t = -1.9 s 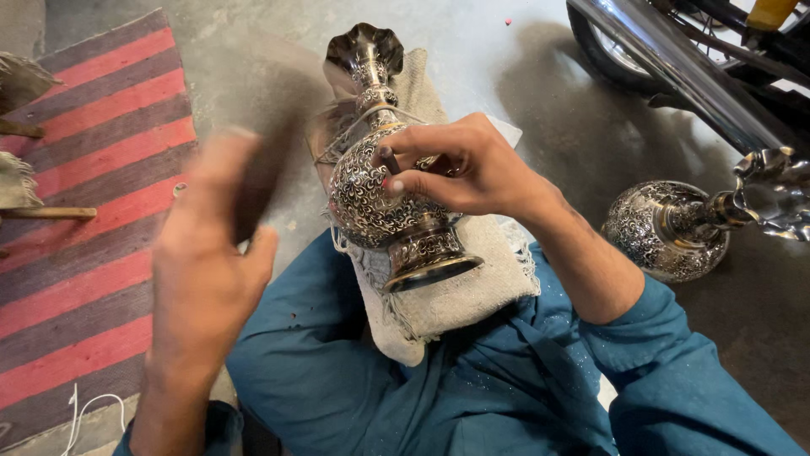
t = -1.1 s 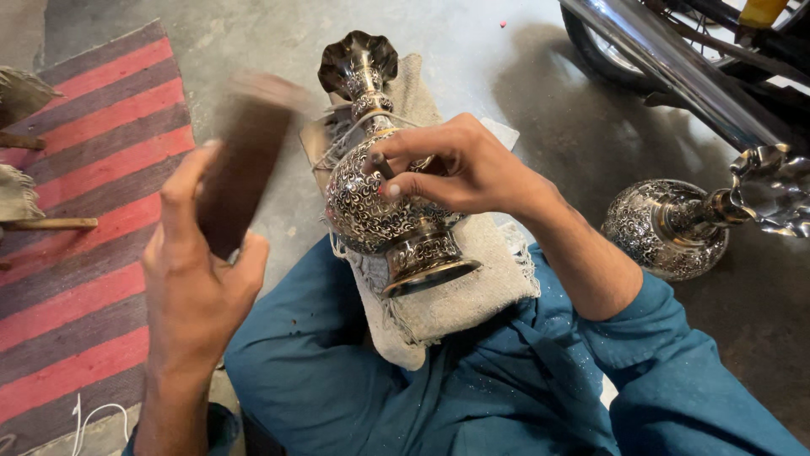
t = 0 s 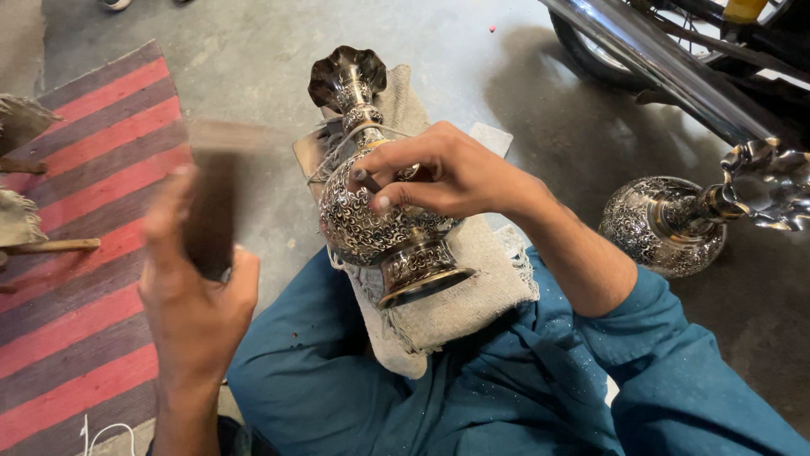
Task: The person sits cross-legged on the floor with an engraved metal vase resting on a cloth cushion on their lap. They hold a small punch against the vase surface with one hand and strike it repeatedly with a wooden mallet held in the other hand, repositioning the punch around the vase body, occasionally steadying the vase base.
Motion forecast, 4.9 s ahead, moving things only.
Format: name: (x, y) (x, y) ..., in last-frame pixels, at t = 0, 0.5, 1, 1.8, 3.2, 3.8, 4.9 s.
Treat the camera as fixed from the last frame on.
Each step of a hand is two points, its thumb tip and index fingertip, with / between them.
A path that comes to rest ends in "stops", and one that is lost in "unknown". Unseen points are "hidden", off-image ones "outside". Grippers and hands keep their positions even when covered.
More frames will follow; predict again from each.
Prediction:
wooden mallet: (213, 215) (252, 222) (247, 269) (226, 233) (243, 240) (278, 213) (284, 210)
left hand: (243, 251)/(230, 181) (243, 269)/(221, 208) (299, 301)/(260, 278) (258, 274)/(201, 205) (273, 290)/(226, 236) (254, 261)/(237, 181) (261, 259)/(245, 186)

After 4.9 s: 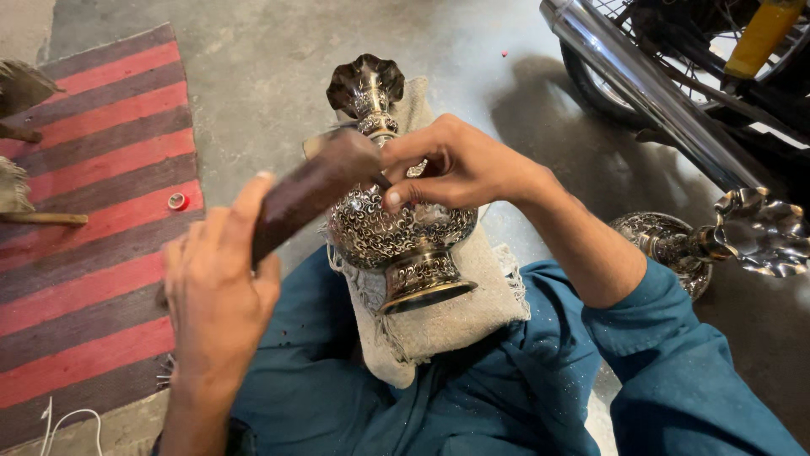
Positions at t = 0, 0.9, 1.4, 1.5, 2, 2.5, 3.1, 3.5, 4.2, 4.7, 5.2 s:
wooden mallet: (291, 206) (243, 200) (239, 187) (283, 203) (266, 206) (271, 278) (270, 203) (272, 198) (229, 190) (255, 184) (218, 180)
left hand: (261, 252)/(256, 178) (266, 251)/(225, 191) (266, 246)/(225, 177) (253, 246)/(252, 171) (246, 252)/(237, 181) (329, 297)/(299, 275) (263, 250)/(237, 184) (255, 249)/(240, 169) (266, 250)/(216, 189) (262, 245)/(233, 168) (256, 233)/(226, 155)

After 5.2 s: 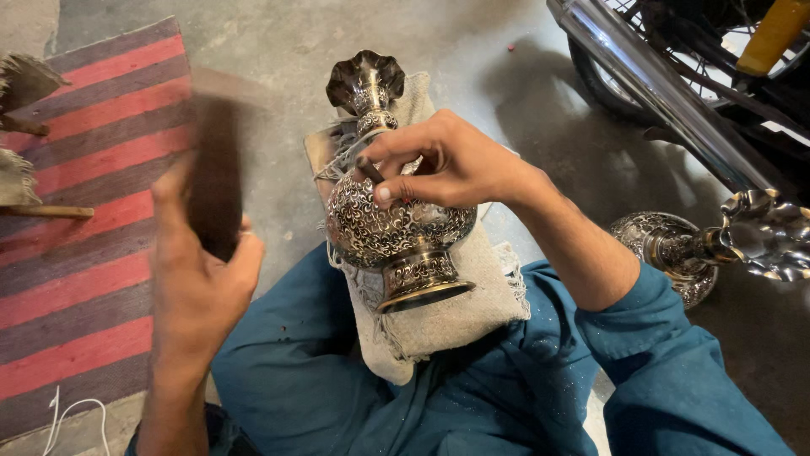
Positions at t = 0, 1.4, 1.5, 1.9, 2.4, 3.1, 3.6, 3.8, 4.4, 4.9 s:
wooden mallet: (215, 177) (271, 303) (272, 301) (275, 310) (292, 298) (301, 247) (269, 236) (251, 239) (226, 236) (246, 236)
small metal punch with red tape: (373, 174) (421, 160) (419, 168) (398, 200) (394, 199) stops
left hand: (254, 230)/(222, 152) (341, 308)/(311, 288) (337, 303)/(309, 284) (340, 335)/(299, 317) (335, 335)/(287, 303) (268, 300)/(247, 224) (283, 289)/(219, 219) (248, 283)/(240, 219) (269, 292)/(213, 236) (262, 272)/(223, 207)
right hand: (380, 197)/(358, 166) (423, 184)/(408, 158) (420, 192)/(404, 160) (407, 217)/(383, 188) (398, 221)/(379, 195) (397, 220)/(379, 203) (402, 218)/(381, 189) stops

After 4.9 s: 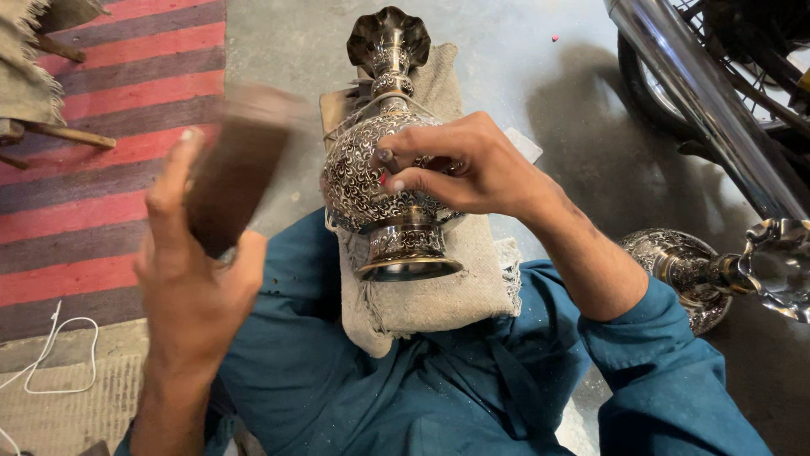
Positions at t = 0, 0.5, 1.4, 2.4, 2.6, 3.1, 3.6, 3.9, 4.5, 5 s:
wooden mallet: (234, 177) (253, 183) (277, 96) (255, 136) (264, 134) (264, 139) (265, 256) (282, 292) (311, 235) (300, 197)
small metal punch with red tape: (389, 165) (414, 137) (420, 150) (417, 143) (415, 148) (412, 147) (454, 141) (418, 179) (425, 175) (422, 172)
left hand: (248, 219)/(211, 140) (250, 242)/(217, 166) (259, 185)/(226, 55) (219, 151)/(252, 73) (237, 186)/(252, 93) (231, 173)/(252, 99) (285, 303)/(264, 277) (325, 330)/(292, 304) (279, 277)/(252, 224) (263, 252)/(249, 171)
right hand: (396, 185)/(380, 151) (409, 156)/(395, 130) (413, 164)/(412, 134) (412, 163)/(411, 124) (410, 165)/(405, 135) (410, 165)/(401, 130) (446, 157)/(439, 131) (419, 200)/(406, 178) (419, 187)/(414, 162) (416, 185)/(406, 163)

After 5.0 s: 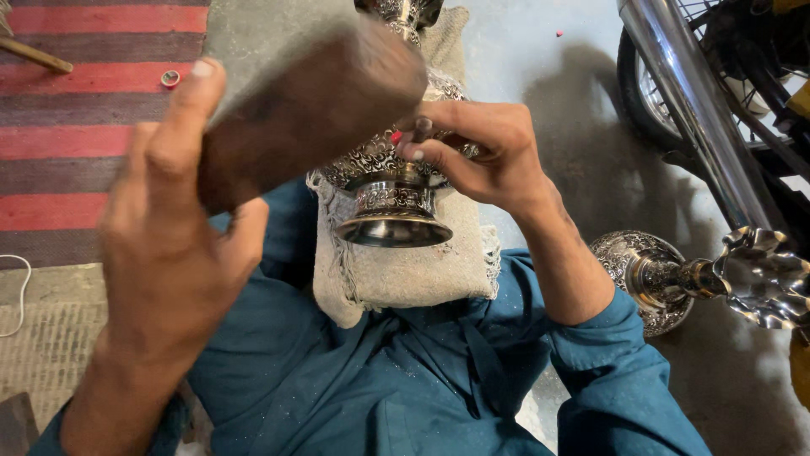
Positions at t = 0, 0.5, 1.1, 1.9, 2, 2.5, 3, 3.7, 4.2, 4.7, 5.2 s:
wooden mallet: (285, 133) (220, 124) (275, 208) (301, 187) (320, 189) (309, 168) (286, 165) (260, 165) (294, 141) (299, 134) (294, 125)
small metal punch with red tape: (419, 132) (423, 124) (433, 151) hidden hidden hidden hidden (442, 137) (438, 140) hidden hidden
left hand: (235, 193)/(231, 86) (241, 187)/(189, 119) (304, 254)/(268, 214) (246, 191)/(282, 136) (256, 185)/(271, 136) (235, 169)/(260, 122) (236, 166)/(253, 105) (259, 233)/(227, 153) (232, 166)/(255, 74) (244, 141)/(299, 71) (240, 129)/(287, 50)
right hand: (411, 146)/(404, 119) (416, 142)/(411, 111) (420, 161)/(414, 145) (428, 162)/(422, 146) (436, 161)/(428, 149) (418, 164)/(414, 151) (414, 161)/(410, 155) (432, 146)/(433, 124) (424, 146)/(423, 127) (424, 150)/(428, 137) (418, 154)/(423, 144)

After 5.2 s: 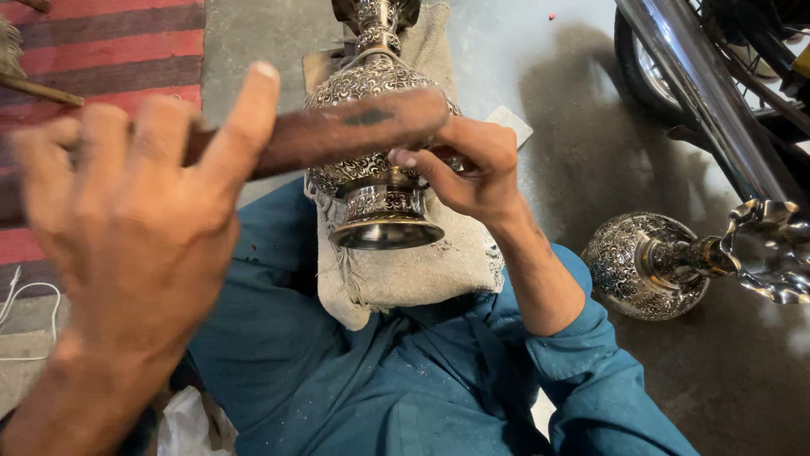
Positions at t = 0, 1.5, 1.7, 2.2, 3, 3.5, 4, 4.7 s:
wooden mallet: (272, 143) (257, 245) (241, 305) (259, 267) (304, 211) (287, 269) (255, 243) (217, 128)
small metal punch with red tape: hidden (426, 78) (420, 77) (511, 141) (486, 155) (468, 166) (365, 123) (355, 119)
left hand: (223, 152)/(255, 73) (296, 287)/(271, 259) (316, 294)/(284, 275) (329, 273)/(309, 266) (358, 247)/(332, 227) (345, 264)/(321, 258) (295, 273)/(265, 244) (205, 194)/(156, 115)
right hand: (406, 156)/(410, 146) (415, 98)/(407, 64) (411, 93)/(406, 68) (503, 145)/(507, 132) (457, 237)/(467, 240) (460, 167)/(458, 140) (360, 143)/(352, 112) (355, 137)/(344, 99)

